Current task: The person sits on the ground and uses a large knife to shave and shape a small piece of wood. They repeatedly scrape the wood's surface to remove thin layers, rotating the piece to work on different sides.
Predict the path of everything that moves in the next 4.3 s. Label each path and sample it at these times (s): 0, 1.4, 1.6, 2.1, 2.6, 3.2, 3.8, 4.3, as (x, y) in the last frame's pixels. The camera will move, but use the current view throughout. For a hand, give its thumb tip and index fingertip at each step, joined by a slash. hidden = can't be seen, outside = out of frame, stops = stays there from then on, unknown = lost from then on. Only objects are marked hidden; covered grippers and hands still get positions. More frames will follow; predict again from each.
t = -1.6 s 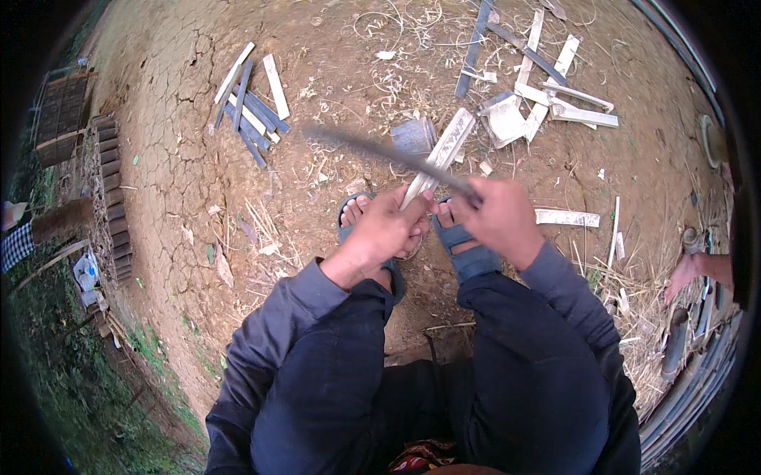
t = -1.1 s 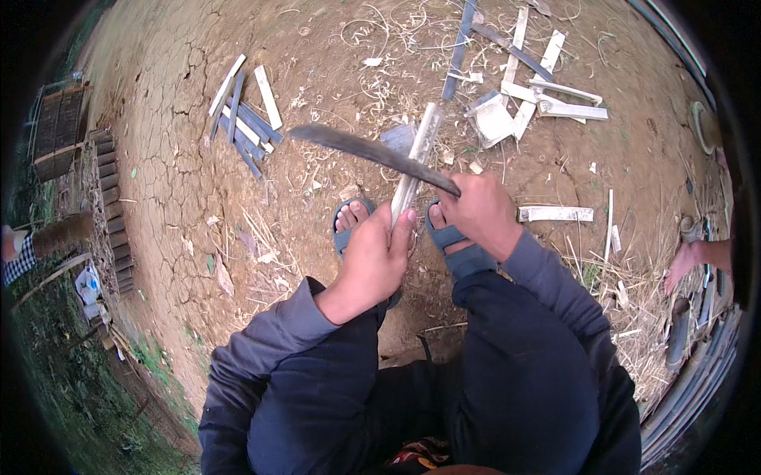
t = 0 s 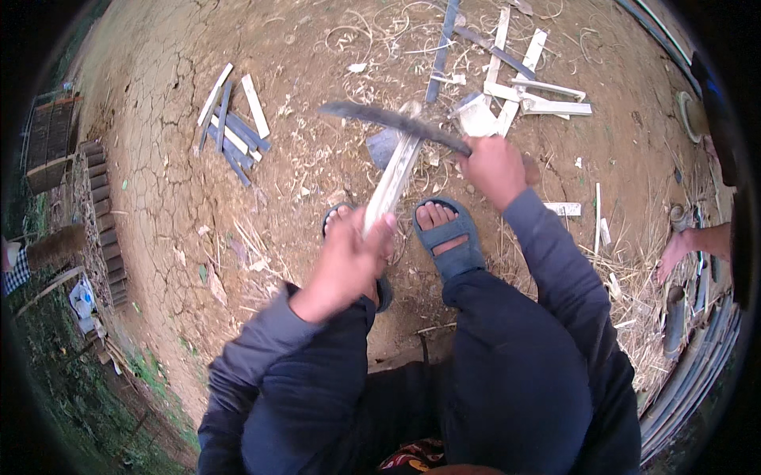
large dark machete knife: (410, 125) (337, 225) (359, 176) (348, 192) (454, 74) (325, 211) (368, 163) (408, 122)
pale bamboo strip with dark back: (392, 176) (385, 153) (385, 167) (379, 165) (348, 153) (361, 163) (444, 192) (329, 141)
left hand: (391, 222)/(389, 236) (386, 227)/(390, 213) (389, 226)/(386, 225) (377, 229)/(376, 236) (365, 219)/(368, 229) (358, 216)/(373, 219) (387, 234)/(399, 247) (354, 174)/(373, 163)
right hand: (449, 166)/(453, 159) (406, 205)/(410, 203) (419, 188)/(428, 191) (433, 197)/(439, 194) (479, 135)/(487, 142) (405, 205)/(406, 203) (485, 146)/(485, 147) (400, 209)/(414, 213)

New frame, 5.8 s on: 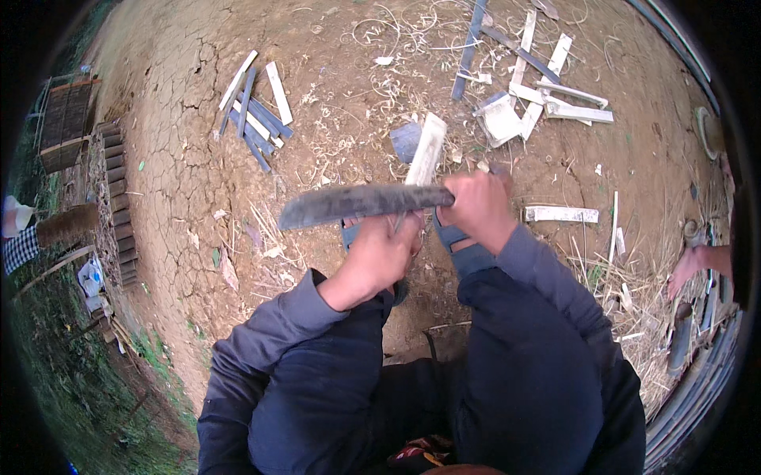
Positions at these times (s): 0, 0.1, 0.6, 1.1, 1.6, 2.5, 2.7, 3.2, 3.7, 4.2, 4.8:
large dark machete knife: (380, 199) (385, 180) (409, 150) (425, 135) (444, 117) (385, 186) (375, 173) (384, 176) (409, 142) (418, 135) (403, 166)
pale bamboo strip with dark back: (420, 172) (416, 161) (412, 155) (476, 201) (357, 140) (418, 159) (417, 166) (413, 164) (419, 176) (409, 160) (402, 180)
left hand: (420, 211)/(417, 225) (416, 210)/(416, 221) (417, 191)/(426, 208) (438, 231)/(438, 239) (387, 165)/(405, 157) (416, 203)/(420, 214) (417, 208)/(420, 224) (414, 209)/(410, 222) (417, 211)/(414, 230) (402, 205)/(405, 222) (398, 214)/(395, 230)
right hand: (447, 197)/(448, 195) (456, 186)/(458, 182) (484, 183)/(485, 179) (489, 158)/(496, 161) (422, 201)/(429, 211) (442, 196)/(449, 194) (434, 198)/(439, 199) (450, 187)/(452, 188) (462, 187)/(463, 181) (475, 174)/(480, 176) (463, 177)/(463, 176)

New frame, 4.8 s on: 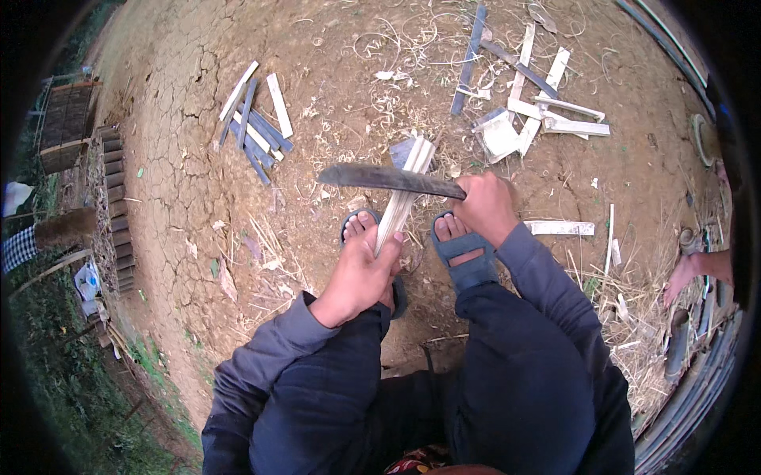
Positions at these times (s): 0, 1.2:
large dark machete knife: (402, 180) (452, 115)
pale bamboo strip with dark back: (402, 196) (409, 172)
left hand: (398, 229)/(395, 245) (410, 215)/(406, 212)
right hand: (461, 191)/(461, 190) (440, 182)/(439, 193)

